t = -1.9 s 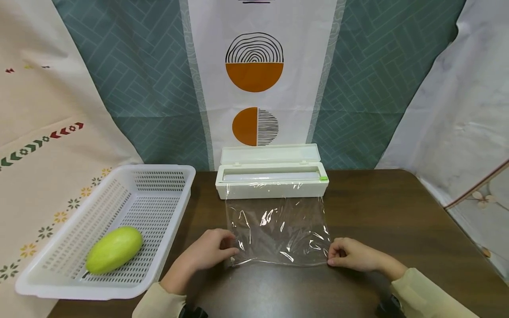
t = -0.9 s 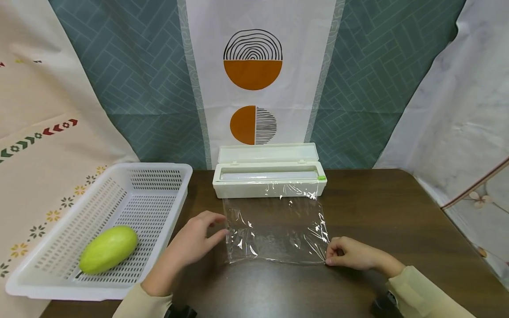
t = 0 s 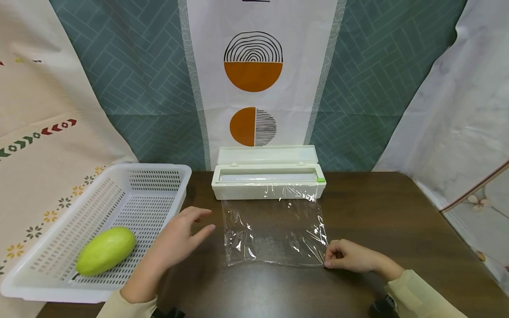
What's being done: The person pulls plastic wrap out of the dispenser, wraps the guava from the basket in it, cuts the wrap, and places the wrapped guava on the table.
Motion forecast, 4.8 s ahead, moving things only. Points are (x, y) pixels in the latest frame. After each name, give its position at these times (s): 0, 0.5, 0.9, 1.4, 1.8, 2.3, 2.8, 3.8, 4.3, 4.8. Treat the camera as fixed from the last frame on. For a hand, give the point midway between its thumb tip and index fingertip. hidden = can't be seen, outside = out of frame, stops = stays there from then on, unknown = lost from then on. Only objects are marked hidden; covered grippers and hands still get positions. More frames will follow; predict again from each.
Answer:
left hand: (210, 220) (199, 218) (190, 217) (181, 216) (174, 215) (168, 215) (155, 217) (137, 224) (124, 231) (112, 240)

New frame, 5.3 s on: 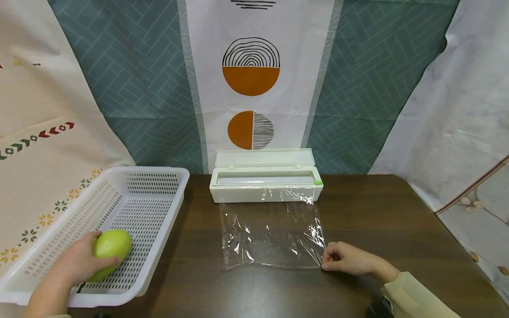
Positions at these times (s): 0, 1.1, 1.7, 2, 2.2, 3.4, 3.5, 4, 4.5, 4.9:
green guava: (111, 250) (115, 240) (127, 233) (133, 229) (135, 227) (159, 218) (160, 218) (166, 222) (181, 219) (194, 217)
left hand: (106, 244) (110, 234) (120, 227) (125, 224) (127, 221) (146, 215) (149, 214) (165, 214) (179, 212) (189, 212)

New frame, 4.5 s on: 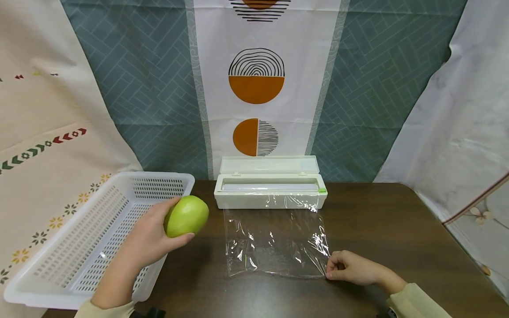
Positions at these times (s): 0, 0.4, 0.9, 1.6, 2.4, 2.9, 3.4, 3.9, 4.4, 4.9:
green guava: (187, 217) (198, 216) (210, 216) (227, 215) (248, 218) (264, 218) (278, 222) (285, 224) stops
left hand: (183, 217) (193, 216) (205, 216) (223, 215) (244, 218) (261, 219) (275, 222) (283, 226) (282, 227) (275, 228)

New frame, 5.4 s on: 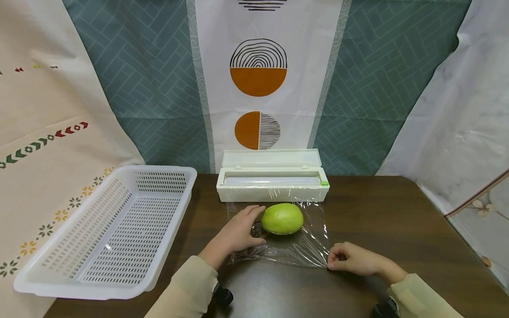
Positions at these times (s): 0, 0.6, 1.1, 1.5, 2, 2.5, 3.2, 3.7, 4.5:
clear plastic wrap sheet: (279, 240) (280, 240) (279, 241) (280, 239) (280, 238) (282, 229) (281, 220) (281, 218) (276, 219)
left hand: (263, 224) (250, 238) (242, 262) (240, 260) (240, 251) (242, 237) (243, 224) stops
right hand: (329, 269) (329, 269) (328, 269) (329, 267) (331, 257) (331, 235) (324, 215) (320, 210) (281, 210)

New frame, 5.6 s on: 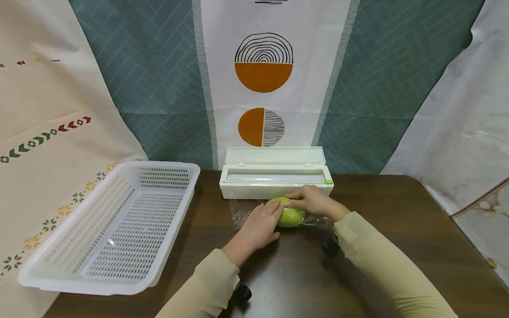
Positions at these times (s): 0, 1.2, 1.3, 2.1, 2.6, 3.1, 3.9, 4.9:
left hand: (280, 220) (282, 212) (282, 211) (281, 206) (283, 210) (285, 216) (284, 219) (285, 221)
right hand: (283, 201) (286, 208) (286, 207) (285, 210) (285, 210) (285, 215) (287, 220) (290, 218)

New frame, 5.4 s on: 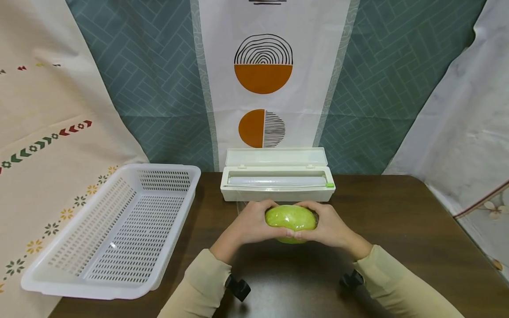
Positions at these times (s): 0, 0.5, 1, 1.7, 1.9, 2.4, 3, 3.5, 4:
green guava: (290, 223) (291, 224) (290, 228) (290, 227) (290, 226) (290, 224) (286, 218) (286, 212) (287, 195)
clear plastic wrap sheet: (285, 214) (286, 214) (285, 212) (283, 206) (284, 205) (283, 204) (283, 200) (284, 198) (286, 190)
left hand: (284, 224) (284, 225) (284, 229) (283, 229) (283, 228) (284, 226) (283, 218) (277, 213) (277, 197)
right hand: (292, 222) (292, 222) (289, 227) (287, 225) (287, 225) (290, 215) (287, 221) (287, 215) (288, 192)

